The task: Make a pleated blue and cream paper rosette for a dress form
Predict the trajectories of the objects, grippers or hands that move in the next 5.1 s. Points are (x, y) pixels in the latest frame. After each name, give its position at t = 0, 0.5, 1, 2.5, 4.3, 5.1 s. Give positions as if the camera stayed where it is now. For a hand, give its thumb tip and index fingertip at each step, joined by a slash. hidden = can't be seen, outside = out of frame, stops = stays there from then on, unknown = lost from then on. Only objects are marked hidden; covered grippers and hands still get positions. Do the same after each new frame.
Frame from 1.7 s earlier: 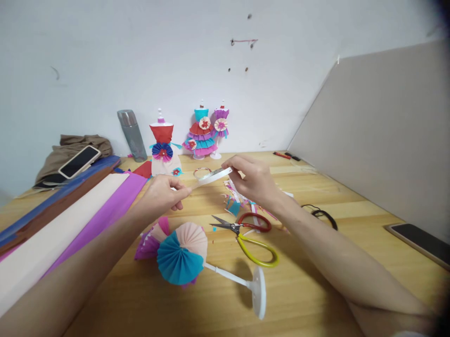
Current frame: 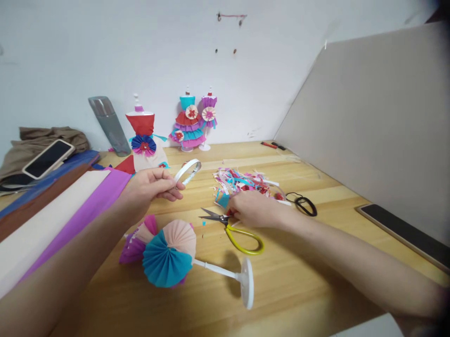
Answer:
white tape roll: (188, 173) (186, 174) (189, 177) (198, 180) (196, 186) (196, 199)
red and yellow scissors: (233, 227) (226, 208) hidden (228, 204) (243, 226) (243, 226)
short strip of tape: hidden hidden hidden hidden (189, 197) (182, 189)
left hand: (182, 183)/(175, 188) (180, 182)/(177, 188) (185, 186)/(184, 192) (199, 195)/(189, 199) (190, 203)/(184, 205) (181, 190)/(174, 195)
right hand: (237, 213)/(234, 217) (232, 202)/(227, 201) unknown

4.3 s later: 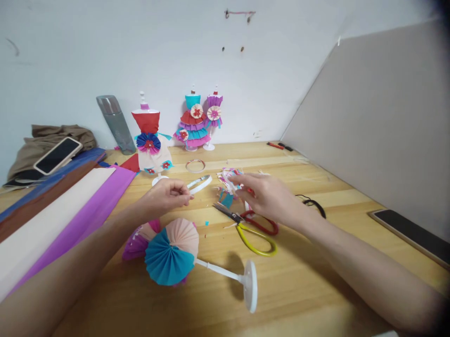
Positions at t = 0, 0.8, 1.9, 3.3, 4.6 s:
white tape roll: (200, 184) (199, 197) (192, 204) stops
blue and cream paper rosette: (172, 250) (172, 250) (172, 250) (172, 253) (182, 202)
dress form in magenta and cream dress: (146, 242) (146, 242) (146, 242) (146, 242) (160, 250)
short strip of tape: (192, 196) (185, 187) (185, 182) (184, 204) (204, 168)
left hand: (193, 202)/(186, 203) (184, 188)/(177, 193) (180, 186)/(174, 193) (154, 274)/(158, 248) (154, 249)/(143, 282)
right hand: (234, 192)/(224, 187) (199, 190)/(191, 182) (196, 177)/(197, 185) (187, 207)/(191, 205) (209, 172)/(211, 172)

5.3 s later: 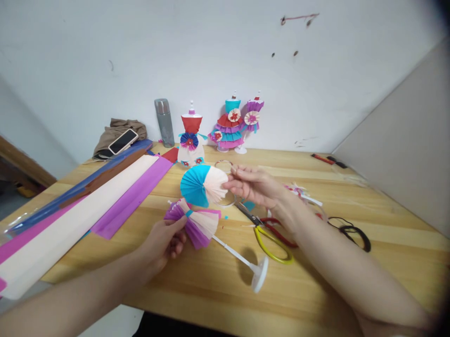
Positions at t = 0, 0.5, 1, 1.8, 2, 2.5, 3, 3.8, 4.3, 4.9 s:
blue and cream paper rosette: (205, 185) (190, 198) (200, 173) (232, 203) (226, 202) (228, 215) (233, 215) (225, 214) (220, 213) (210, 224)
dress form in magenta and cream dress: (194, 218) (199, 219) (209, 202) (193, 170) (187, 173) (184, 179) (192, 175) (191, 178) stops
short strip of tape: hidden hidden hidden (257, 169) (255, 170) (253, 180) (258, 180) (251, 179) (248, 179) (237, 192)
left hand: (194, 212)/(184, 230) (202, 215)/(191, 228) (203, 193)/(201, 188) (190, 169)/(194, 156) (189, 173)/(192, 157) (192, 182)/(189, 167) (200, 177)/(194, 161) (197, 182)/(194, 163) (194, 200)/(189, 165) (192, 228)/(192, 230)
right hand: (230, 173)/(231, 173) (207, 194)/(208, 194) (232, 176)/(231, 176) (263, 169)/(260, 171) (261, 171)/(259, 174) (263, 179)/(262, 181) (270, 179)/(268, 181) (260, 180)/(260, 182) (256, 180)/(256, 182) (247, 192)/(250, 194)

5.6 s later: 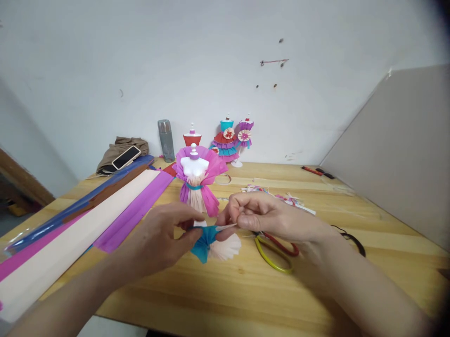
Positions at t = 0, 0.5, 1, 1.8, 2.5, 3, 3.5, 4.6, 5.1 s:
blue and cream paper rosette: (213, 242) (201, 218) (200, 213) (211, 215) (206, 210) (203, 208) (199, 207) (204, 214) (219, 220)
short strip of tape: (226, 227) (227, 197) (228, 197) (226, 206) (233, 202) (236, 204) (235, 203) (233, 209) (245, 203)
left hand: (196, 228)/(204, 224) (192, 216)/(190, 223) unknown
right hand: (235, 220)/(237, 225) (233, 197)/(235, 199) (234, 197)/(238, 201) (232, 201)/(238, 211) (237, 199)/(243, 210) (244, 202)/(248, 212) (242, 201)/(247, 212) (237, 205)/(244, 209) (250, 201)/(250, 201)

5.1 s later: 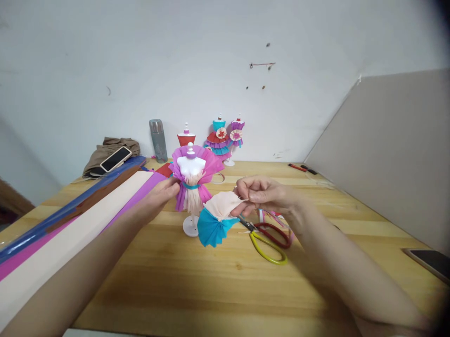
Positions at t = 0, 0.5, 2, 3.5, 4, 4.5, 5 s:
blue and cream paper rosette: (219, 219) (203, 203) (210, 202) (209, 263) (203, 257) stops
short strip of tape: (243, 200) (227, 193) (234, 189) (223, 240) (209, 246) (197, 193) (197, 190)
right hand: (248, 198)/(246, 198) (231, 192)/(233, 193) (238, 190)/(238, 189) (225, 244)/(229, 239) (213, 242)/(216, 243) (208, 191)/(210, 196) (203, 188)/(209, 192)

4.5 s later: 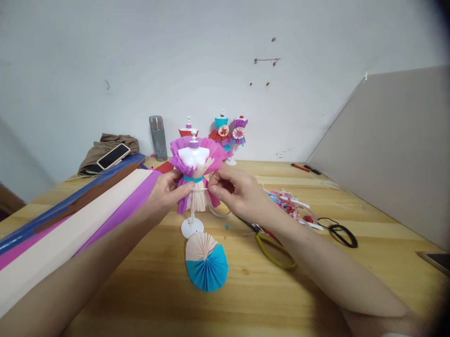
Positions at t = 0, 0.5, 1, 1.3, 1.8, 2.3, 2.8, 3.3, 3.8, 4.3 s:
left hand: (197, 183)/(197, 177) (199, 184)/(200, 177) (198, 184)/(196, 179) (197, 185)/(196, 179) (193, 184)/(192, 183) (198, 190)/(194, 186) (194, 185)/(191, 187) (195, 184)/(194, 183) stops
right hand: (214, 187)/(216, 193) (207, 184)/(214, 188) (208, 185)/(212, 191) (208, 186)/(212, 191) (208, 183)/(212, 189) (207, 185)/(210, 191) (205, 187)/(209, 192) (204, 186)/(209, 189) (204, 187)/(212, 183) (209, 188)/(211, 185)

